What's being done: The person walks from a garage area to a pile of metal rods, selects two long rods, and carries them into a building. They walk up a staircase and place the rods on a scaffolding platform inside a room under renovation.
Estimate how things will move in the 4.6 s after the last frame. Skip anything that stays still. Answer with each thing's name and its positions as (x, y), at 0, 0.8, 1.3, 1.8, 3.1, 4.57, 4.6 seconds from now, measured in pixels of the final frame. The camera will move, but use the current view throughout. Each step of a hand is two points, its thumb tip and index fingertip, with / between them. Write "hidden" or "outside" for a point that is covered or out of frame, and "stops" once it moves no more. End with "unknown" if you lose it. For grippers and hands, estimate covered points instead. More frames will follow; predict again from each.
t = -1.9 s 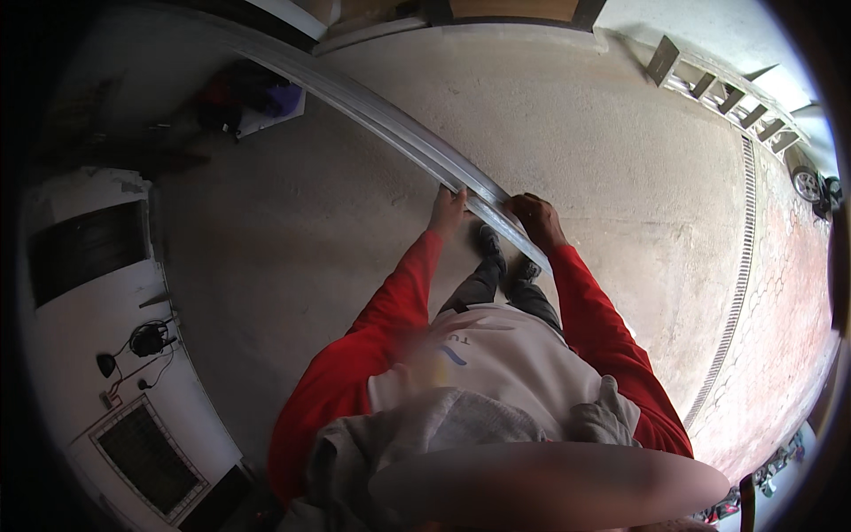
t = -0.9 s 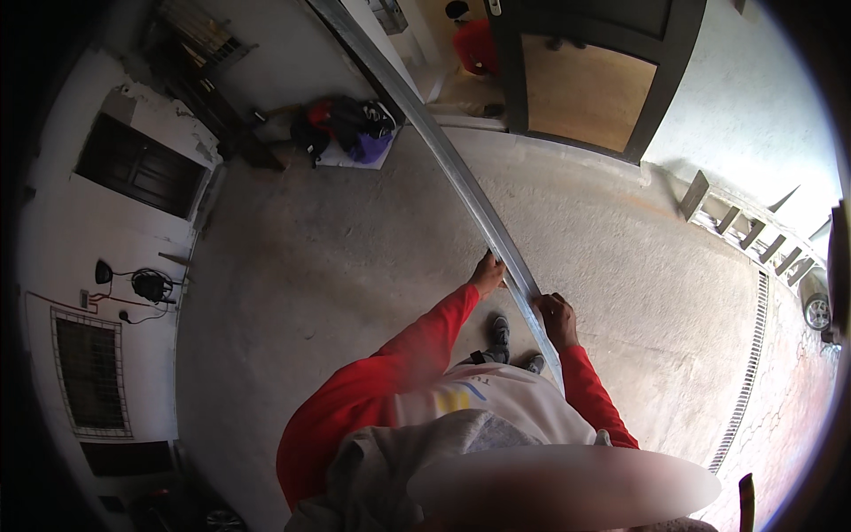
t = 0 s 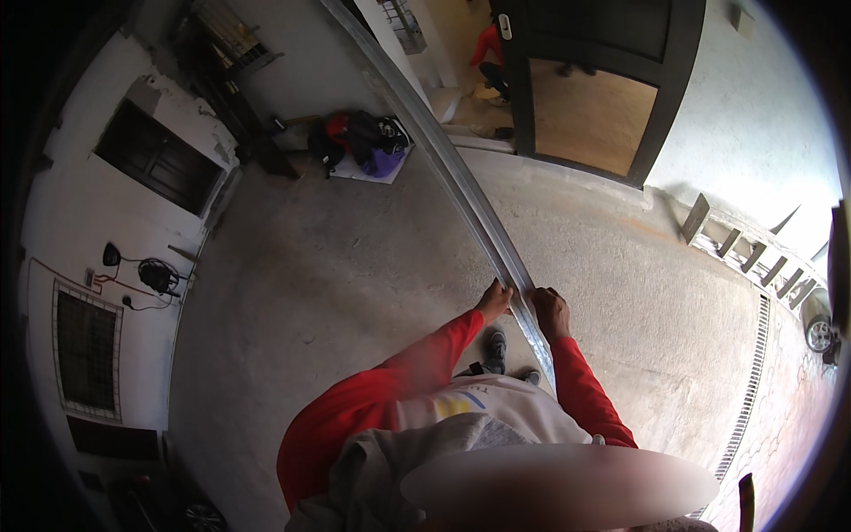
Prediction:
long silver metal rod: (463, 202) (483, 230) (497, 244) (503, 242) (516, 226) (460, 38) (459, 37)
long silver metal rod: (476, 197) (492, 224) (504, 239) (512, 237) (524, 222) (465, 35) (463, 35)
left hand: (512, 288)/(510, 281) (523, 298)/(522, 277) (530, 291)/(521, 273) (530, 270)/(525, 264) (543, 262)/(538, 253) (470, 43)/(471, 46) (468, 42)/(469, 46)
right hand: (534, 298)/(531, 295) (525, 273)/(531, 276) (514, 260)/(526, 265) (550, 338)/(553, 334) (566, 337)/(579, 322) (488, 69)/(496, 65) (485, 66)/(493, 62)

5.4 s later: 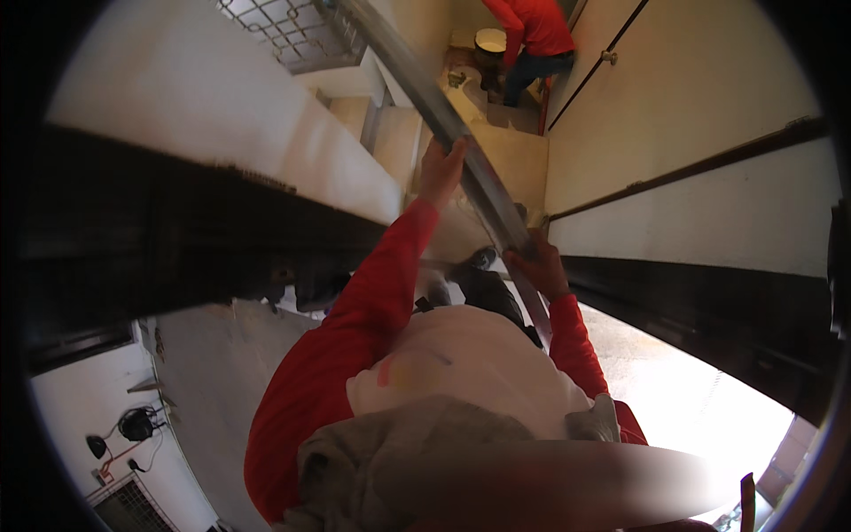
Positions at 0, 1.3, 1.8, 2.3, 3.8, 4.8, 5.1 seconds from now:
long silver metal rod: (443, 133) (363, 10) (387, 20) (392, 5) outside outside outside
long silver metal rod: (455, 126) (374, 5) (396, 18) (398, 2) outside outside outside
left hand: (461, 141)/(458, 137) (372, 5)/(359, 11) outside unknown
right hand: (510, 255)/(523, 232) (414, 82)/(420, 72) (379, 15)/(382, 11) outside outside outside outside

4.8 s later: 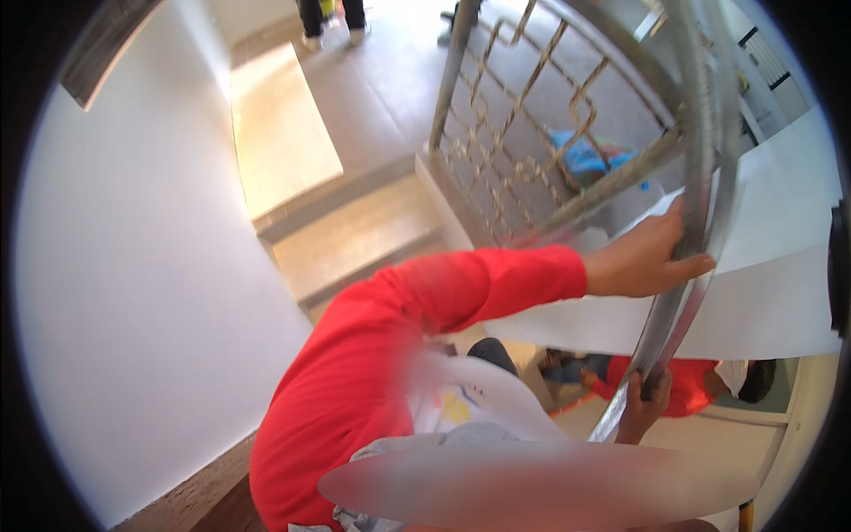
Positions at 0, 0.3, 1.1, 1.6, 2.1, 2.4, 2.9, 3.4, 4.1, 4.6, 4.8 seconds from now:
long silver metal rod: (694, 213) (652, 172) (573, 16) outside outside outside outside outside outside outside outside
long silver metal rod: (723, 213) (679, 178) (598, 19) outside outside outside outside outside outside outside outside
left hand: (707, 267)/(695, 201) (680, 218)/(673, 174) (600, 23)/(597, 23) outside outside outside outside outside outside outside outside
right hand: (634, 374)/(647, 368) (621, 351)/(637, 344) (605, 183)/(621, 177) (562, 70)/(582, 70) outside outside outside outside outside outside outside

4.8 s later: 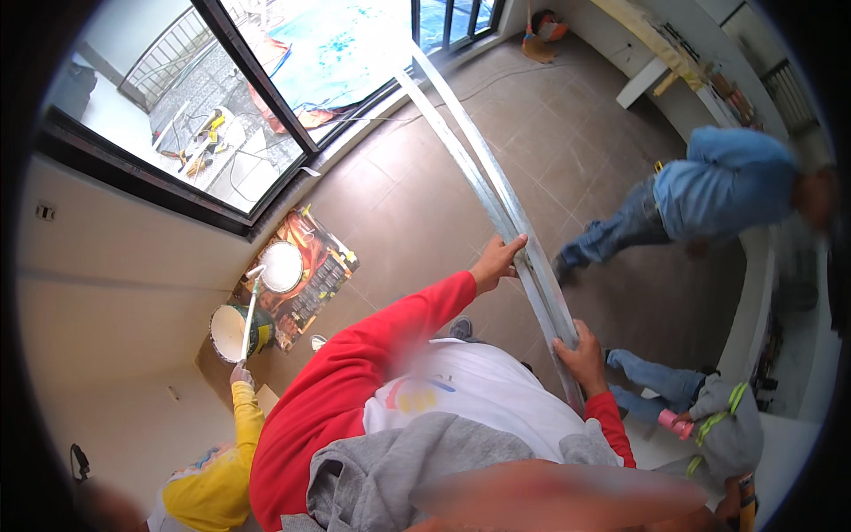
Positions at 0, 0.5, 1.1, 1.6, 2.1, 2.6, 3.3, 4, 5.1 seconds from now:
long silver metal rod: (508, 237) (433, 82) (396, 2) outside outside outside outside outside outside
long silver metal rod: (524, 229) (443, 75) outside outside outside outside outside outside outside
left hand: (524, 237)/(526, 241) (445, 78)/(450, 89) outside/(410, 7) outside outside outside outside outside outside
right hand: (557, 340)/(568, 324) (477, 134)/(486, 128) (418, 17)/(425, 16) outside outside outside outside outside outside

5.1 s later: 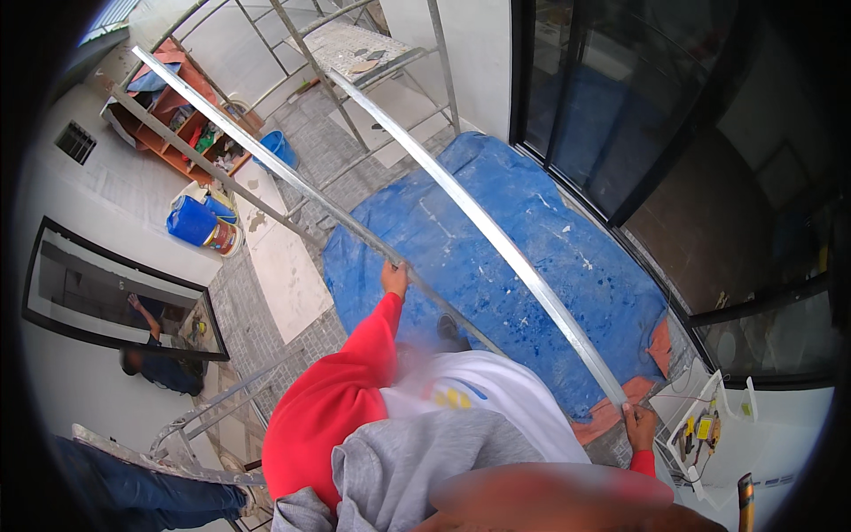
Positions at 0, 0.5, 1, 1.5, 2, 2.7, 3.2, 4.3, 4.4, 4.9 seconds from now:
long silver metal rod: (379, 246) (393, 222) (383, 113) (505, 75) (695, 151) (822, 343) (829, 306) (784, 301) (779, 303) (794, 323)
long silver metal rod: (503, 243) (571, 217) (656, 125) (770, 313) outside hidden hidden hidden hidden hidden
left hand: (402, 264)/(400, 260) (412, 235)/(410, 230) (405, 133)/(406, 124) (509, 63)/(516, 58) (707, 148)/(717, 150) (805, 360)/(814, 350) (821, 320)/(823, 308) (786, 307)/(782, 290) (784, 307)/(779, 289) (794, 326)/(790, 314)
right hand: (626, 407)/(629, 418) (639, 403)/(636, 416) (677, 377)/(666, 393) (694, 426)/(685, 420) outside outside unknown

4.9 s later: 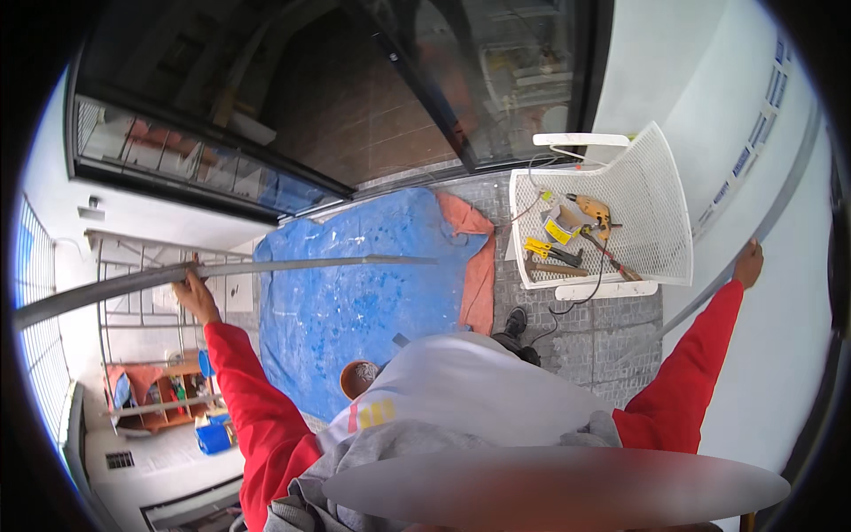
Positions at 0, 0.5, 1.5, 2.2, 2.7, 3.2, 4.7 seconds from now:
long silver metal rod: (183, 273) (174, 282) (210, 301) (200, 290) (167, 297) (159, 297) (164, 327)
left hand: (187, 270)/(188, 266) (177, 288)/(175, 289) (249, 277)/(250, 271) (236, 276)/(238, 274) (191, 287)/(194, 288) (239, 332)/(246, 338) (246, 358)/(252, 346)
right hand: (753, 239)/(753, 239) (536, 250)/(539, 233) (440, 347)/(440, 333) (335, 282)/(338, 265) (231, 283)/(233, 276) (195, 296)/(200, 289) (245, 359)/(248, 337)

